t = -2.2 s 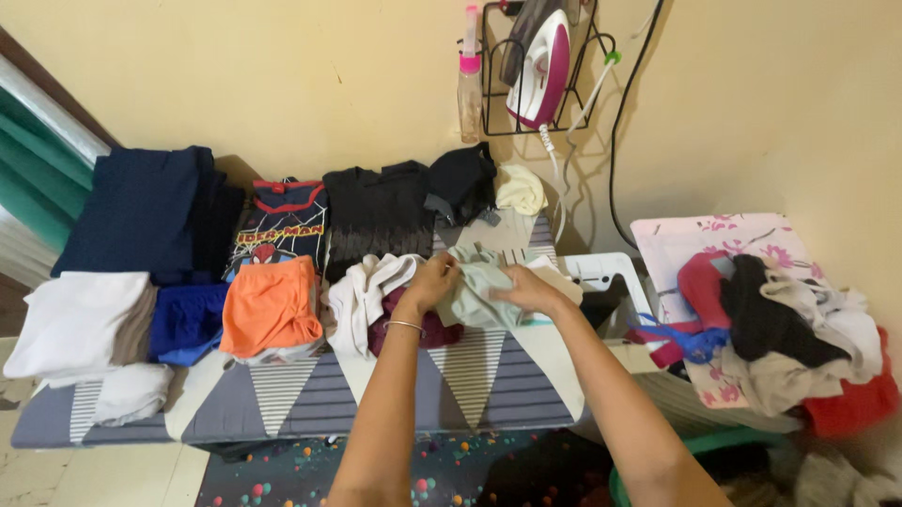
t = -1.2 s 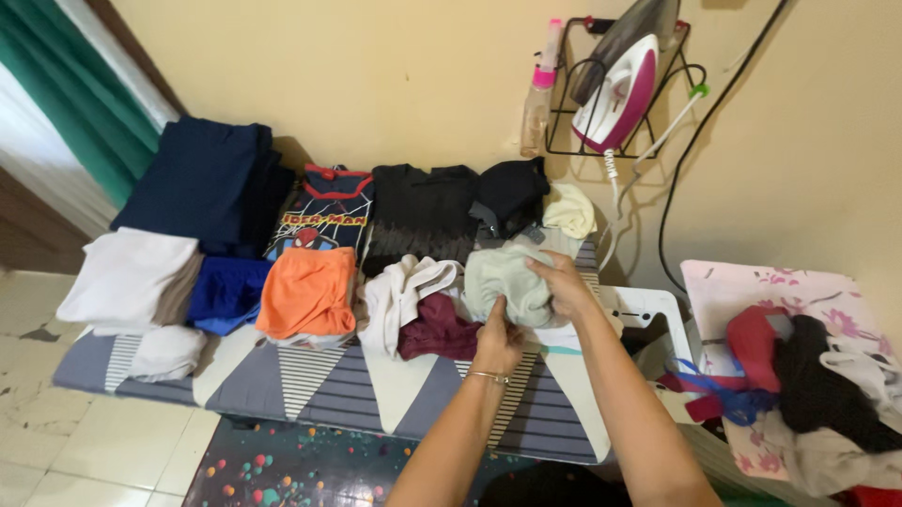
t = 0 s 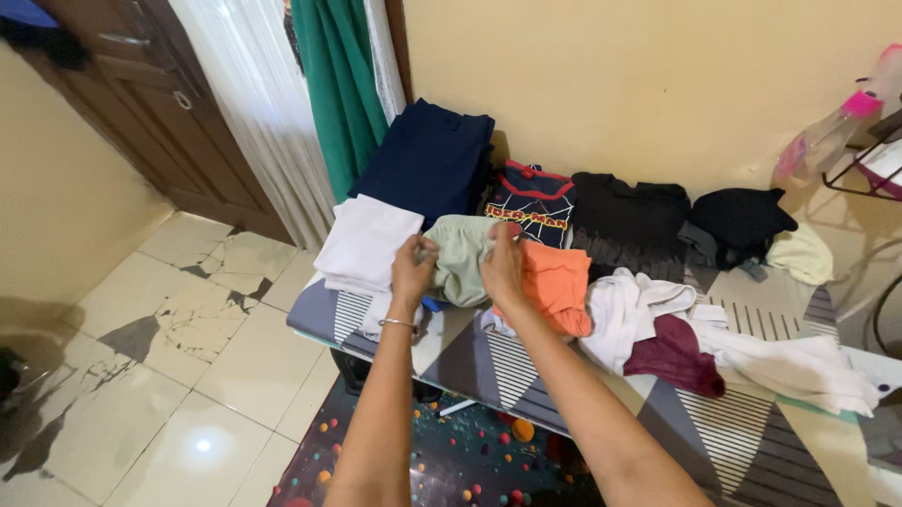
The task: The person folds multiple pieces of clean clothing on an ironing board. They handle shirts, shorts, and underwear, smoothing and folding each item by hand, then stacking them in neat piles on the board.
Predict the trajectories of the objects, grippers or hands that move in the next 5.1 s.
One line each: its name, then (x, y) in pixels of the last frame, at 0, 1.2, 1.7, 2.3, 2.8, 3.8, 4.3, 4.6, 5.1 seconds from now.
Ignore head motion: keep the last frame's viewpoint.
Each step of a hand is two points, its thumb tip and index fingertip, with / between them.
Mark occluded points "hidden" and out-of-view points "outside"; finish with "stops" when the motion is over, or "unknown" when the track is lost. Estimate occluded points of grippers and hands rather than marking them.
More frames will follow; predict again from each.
sage green underwear: (461, 258) (439, 266) (468, 272) stops
maroon underwear: (674, 356) (674, 356) (672, 373) (789, 360) (742, 382) (719, 324) (792, 344) (815, 402) (847, 381)
left hand: (435, 253)/(431, 243) (489, 253)/(480, 228) (653, 348)/(640, 311) (749, 384)/(742, 336) (744, 329)/(730, 322) (637, 295)/(680, 287) (717, 338)/(698, 326) (778, 334)/(745, 336) (749, 320)/(714, 312)
right hand: (494, 250)/(496, 233) (492, 255)/(500, 225) (662, 353)/(673, 325) (820, 318)/(824, 304) (754, 368)/(761, 331) (808, 334)/(805, 321) (815, 368)/(832, 315) (895, 372)/(892, 367) outside

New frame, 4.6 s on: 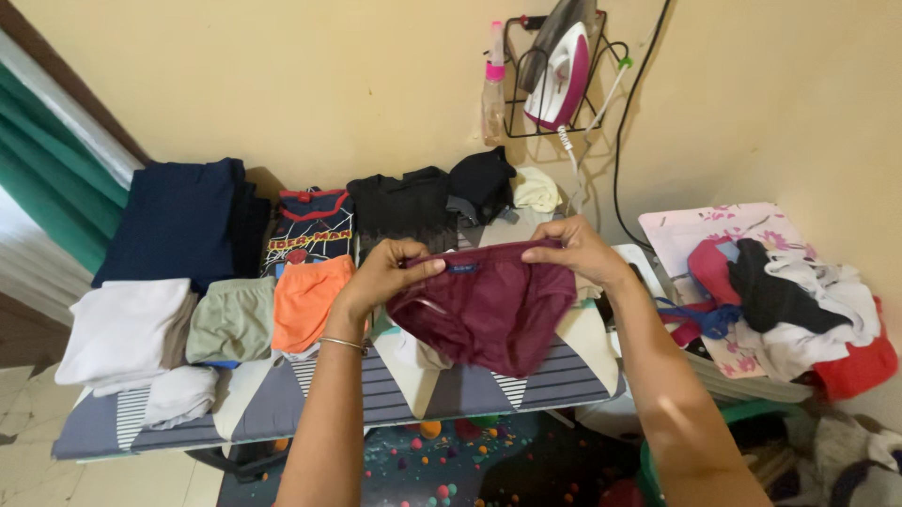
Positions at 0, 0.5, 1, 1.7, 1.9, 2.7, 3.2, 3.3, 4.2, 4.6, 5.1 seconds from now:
maroon underwear: (486, 304) (512, 277) (505, 290) (498, 286) (501, 287) (494, 285) (490, 281) (495, 280) (521, 271) (341, 303) (185, 333)
left hand: (441, 267)/(430, 277) (430, 263)/(410, 268) (433, 262)/(416, 241) (487, 321)/(494, 291) (489, 316)/(490, 302) (481, 295)/(472, 288) (457, 280)/(418, 271) (452, 280)/(421, 277) (506, 269)/(508, 268) (332, 288)/(334, 282) (184, 317)/(200, 309)
right hand: (527, 259)/(529, 256) (587, 252)/(592, 252) (553, 241)/(563, 222) (514, 317)/(517, 305) (521, 318)/(521, 297) (504, 282)/(517, 285) (494, 282)/(503, 271) (466, 319)/(477, 276) (537, 265)/(510, 260) (392, 282)/(398, 275) (238, 299)/(230, 306)

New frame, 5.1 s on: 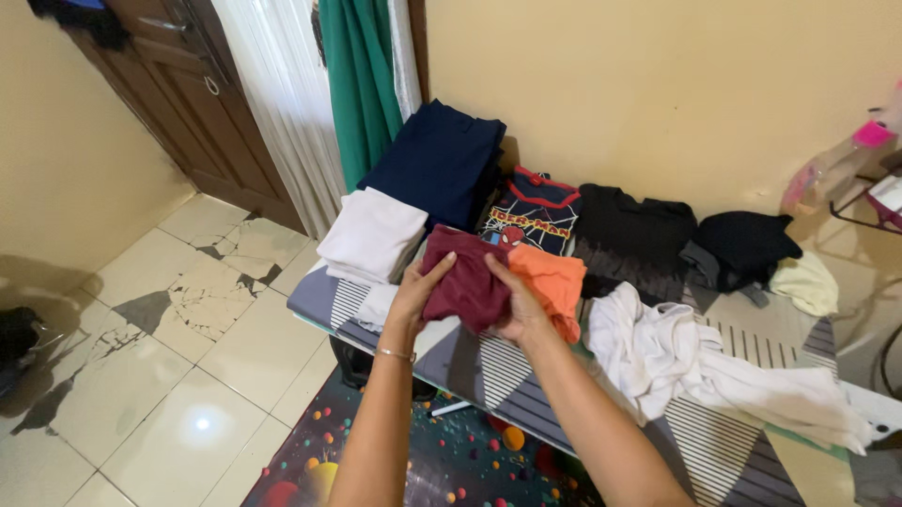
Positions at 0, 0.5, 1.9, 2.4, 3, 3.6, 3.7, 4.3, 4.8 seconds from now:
maroon underwear: (464, 277) (454, 258) (481, 272) stops
white tank top: (641, 345) (641, 345) (779, 331) (764, 365) (769, 380) (724, 384) (718, 387) (749, 408) (839, 291)
left hand: (452, 257)/(458, 254) (452, 250)/(447, 224) (740, 345)/(740, 338) (792, 363)/(739, 335) (749, 350)/(734, 362) (645, 307)/(646, 316) (652, 317)/(654, 325) (623, 348)/(643, 326) (710, 220)/(720, 198)
right hand: (495, 262)/(475, 261) (472, 256)/(490, 253) (854, 293)/(849, 267) (805, 348)/(797, 346) (835, 346)/(804, 352) (830, 403)/(826, 398) (786, 416)/(788, 409) (888, 390)/outside outside

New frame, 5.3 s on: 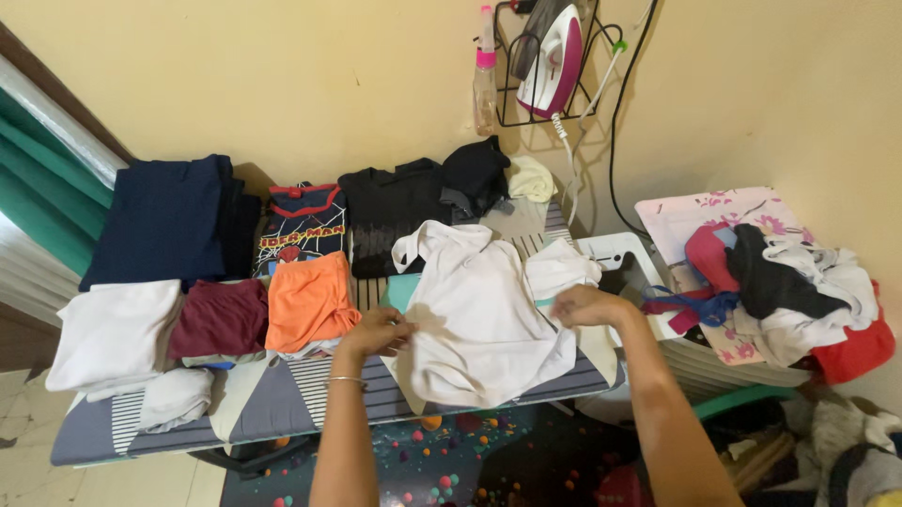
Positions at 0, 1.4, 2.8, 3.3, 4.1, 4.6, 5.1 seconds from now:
white tank top: (476, 317) (480, 283) (483, 289) (460, 280) (467, 291) (479, 268) (481, 226)
left hand: (411, 325)/(404, 328) (387, 247)/(399, 236) (402, 313)/(381, 302) (344, 253)/(332, 258) (352, 225)/(344, 232) (373, 228)/(366, 203) (374, 169)/(367, 148)
right hand: (565, 319)/(554, 315) (534, 235)/(538, 222) (573, 198)/(571, 197) (556, 229)/(555, 220) (562, 194)/(564, 187) (565, 194)/(561, 172) (581, 148)/(586, 124)

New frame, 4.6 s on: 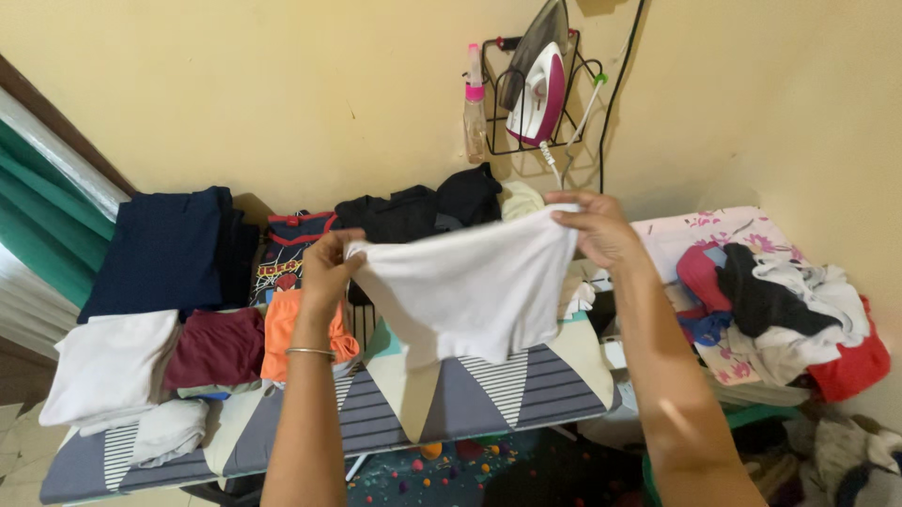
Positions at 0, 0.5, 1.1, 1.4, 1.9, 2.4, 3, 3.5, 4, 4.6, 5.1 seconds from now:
white tank top: (471, 289) (473, 249) (479, 306) (481, 314) (477, 320) (453, 310) (443, 312) (435, 314) (465, 318) (469, 328) (470, 338)
left hand: (367, 251)/(360, 227) (368, 194)/(361, 175) (385, 344)/(388, 337) (468, 323)/(453, 301) (523, 335)/(499, 298) (425, 293)/(458, 284) (415, 332)/(403, 330) (427, 345)/(417, 341) (411, 322)/(400, 316) (404, 345)/(385, 320) (463, 349)/(440, 321)
right hand: (552, 216)/(547, 196) (567, 173)/(571, 150) (571, 346)/(575, 336) (534, 298)/(553, 306) (536, 295)/(547, 287) (452, 269)/(452, 260) (427, 326)/(423, 331) (444, 285)/(460, 265) (525, 289)/(558, 285) (526, 313)/(537, 301) (538, 296)/(538, 293)

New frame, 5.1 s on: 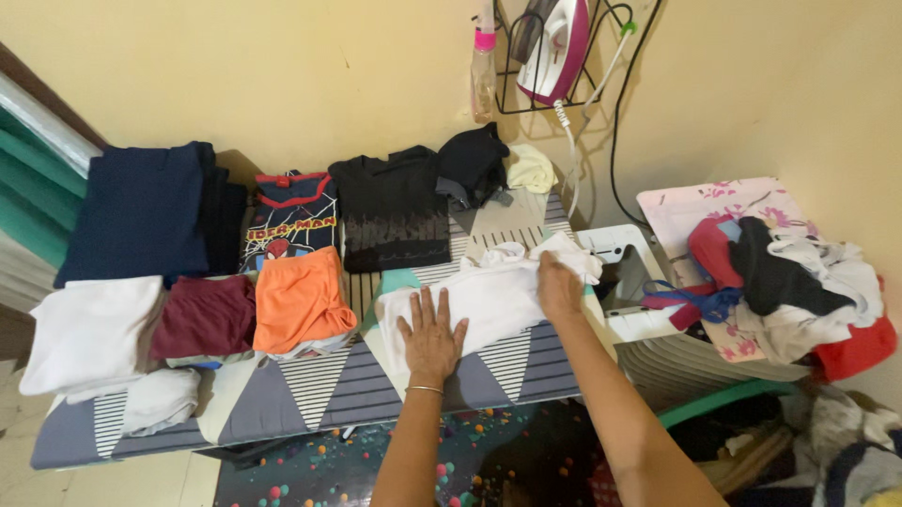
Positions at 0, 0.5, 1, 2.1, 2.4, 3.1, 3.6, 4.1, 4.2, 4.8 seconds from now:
white tank top: (471, 308) (464, 307) (464, 307) (464, 307) (464, 307) (483, 285) (503, 284) (501, 287) stops
left hand: (464, 321)/(441, 290) (454, 318)/(424, 293) (417, 313)/(384, 295) (419, 317)/(385, 296) (401, 318)/(374, 314) (470, 267)/(452, 262) (498, 300)/(480, 268) (511, 307)/(462, 269) (508, 311)/(451, 277) (486, 268)/(477, 262)
right hand: (544, 267)/(545, 264) (498, 296)/(503, 264) (452, 311)/(459, 279) (493, 277)/(504, 244) (459, 328)/(465, 288) (500, 265)/(489, 253) (527, 267)/(530, 243) (501, 260)/(507, 236) (511, 255)/(524, 227) (527, 301)/(553, 287)

